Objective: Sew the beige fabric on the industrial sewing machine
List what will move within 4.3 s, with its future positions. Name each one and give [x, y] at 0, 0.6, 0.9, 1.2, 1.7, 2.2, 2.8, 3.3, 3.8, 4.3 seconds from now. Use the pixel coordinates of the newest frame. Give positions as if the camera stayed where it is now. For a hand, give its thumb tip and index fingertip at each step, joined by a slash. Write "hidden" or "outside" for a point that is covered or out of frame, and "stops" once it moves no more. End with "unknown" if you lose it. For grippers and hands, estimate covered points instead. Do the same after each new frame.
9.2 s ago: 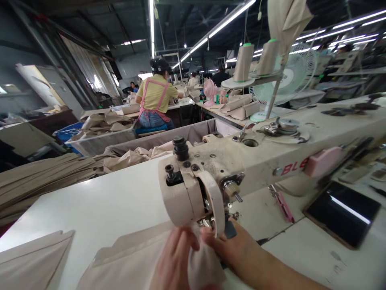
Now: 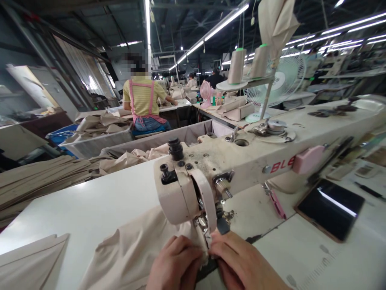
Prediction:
beige fabric piece: [145, 250] [142, 256] [145, 250] [140, 246] [139, 245] [137, 245] [136, 244] [134, 243] [134, 241] [136, 231]
right hand: [223, 259]/[208, 260] [213, 274]/[201, 264] [213, 259]/[204, 259] [212, 254]/[200, 244] [211, 251]/[202, 244] [214, 256]/[199, 242] [222, 254]/[203, 244] [222, 243]/[207, 242] [219, 244]/[211, 248] [211, 238]/[205, 239]

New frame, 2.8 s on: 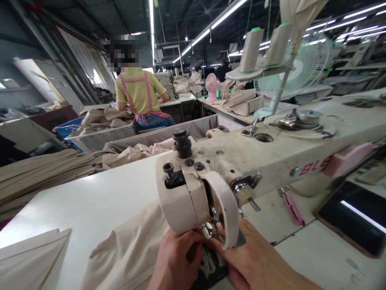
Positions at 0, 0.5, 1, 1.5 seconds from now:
beige fabric piece: [138, 246] [136, 244] [135, 242] [138, 232]
left hand: [195, 243]/[203, 247] [190, 227]/[195, 225] [189, 225]/[194, 222] [190, 221]/[193, 219]
right hand: [231, 262]/[210, 249] [232, 250]/[215, 248] [228, 250]/[219, 255] [219, 243]/[212, 244]

